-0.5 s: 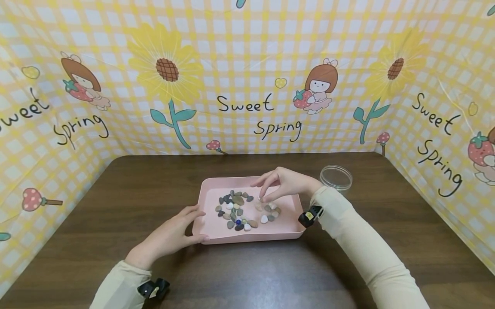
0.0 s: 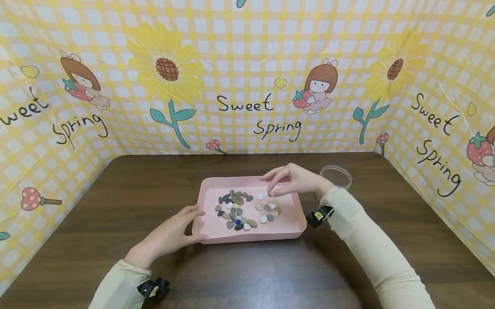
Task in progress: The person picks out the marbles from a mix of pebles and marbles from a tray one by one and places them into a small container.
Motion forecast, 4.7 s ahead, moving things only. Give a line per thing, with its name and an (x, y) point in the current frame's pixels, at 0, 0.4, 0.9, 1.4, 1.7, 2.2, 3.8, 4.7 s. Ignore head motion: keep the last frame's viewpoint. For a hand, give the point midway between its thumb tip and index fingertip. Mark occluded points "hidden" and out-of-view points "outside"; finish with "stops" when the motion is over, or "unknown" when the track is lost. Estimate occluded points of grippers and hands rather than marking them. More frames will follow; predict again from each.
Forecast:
dark glass marble: (269, 194) (276, 191) (291, 184) (309, 178) (320, 176) (337, 174) hidden hidden
right hand: (262, 193) (269, 190) (283, 183) (302, 176) (313, 175) (327, 172) (323, 164) (258, 177)

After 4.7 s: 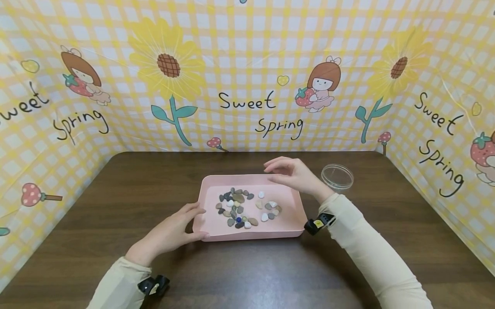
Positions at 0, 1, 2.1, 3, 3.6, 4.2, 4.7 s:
yellow-green glass marble: (239, 215) (239, 215) (239, 215) (242, 217) (243, 204) (256, 194) (268, 187)
right hand: (259, 175) (237, 207) (236, 219) (235, 217) (238, 203) (249, 194) (261, 187)

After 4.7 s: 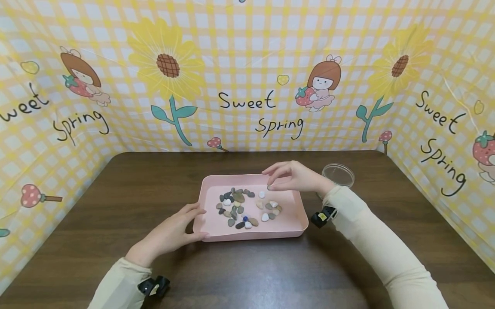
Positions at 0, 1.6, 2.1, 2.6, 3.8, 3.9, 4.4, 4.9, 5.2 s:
yellow-green glass marble: (268, 187) (325, 173) (337, 169) hidden hidden hidden hidden hidden hidden
right hand: (261, 187) (316, 172) (329, 168) (334, 166) (302, 159) (295, 160) (260, 172) (239, 184) (232, 191)

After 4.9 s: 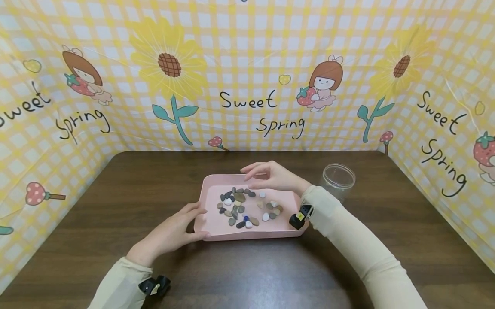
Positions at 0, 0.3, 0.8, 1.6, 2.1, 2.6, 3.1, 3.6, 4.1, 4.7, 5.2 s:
green glass marble: (235, 209) (235, 209) (235, 209) (235, 207) (234, 201) (239, 192) (249, 189) (261, 186) (282, 182) (314, 174) (332, 173)
right hand: (240, 183) (233, 190) (228, 200) (226, 207) (228, 201) (232, 191) (242, 190) (254, 185) (275, 181) (306, 174) (323, 172)

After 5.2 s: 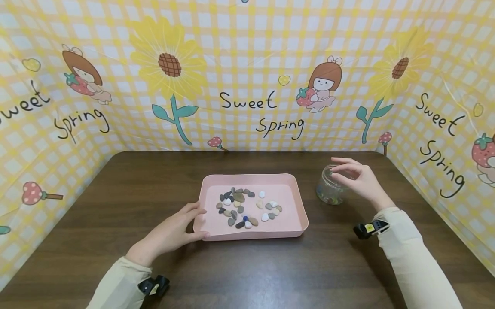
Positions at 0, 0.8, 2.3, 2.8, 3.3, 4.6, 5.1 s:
green glass marble: (332, 173) (343, 173) hidden hidden hidden hidden hidden
right hand: (323, 173) (333, 171) (270, 175) (248, 197) (243, 197) (237, 218) (236, 214)

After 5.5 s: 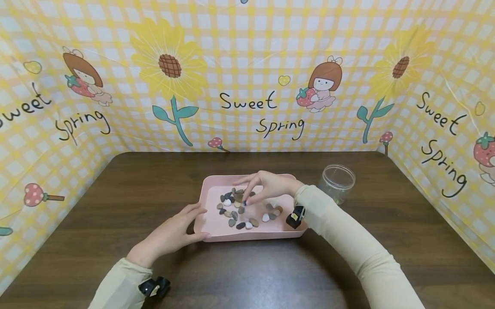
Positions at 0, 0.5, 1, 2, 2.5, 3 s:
blue glass marble: (244, 203) (251, 194) (263, 188) (306, 176) (325, 174) (342, 173)
right hand: (238, 201) (243, 193) (255, 189) (298, 176) (318, 173) (333, 172)

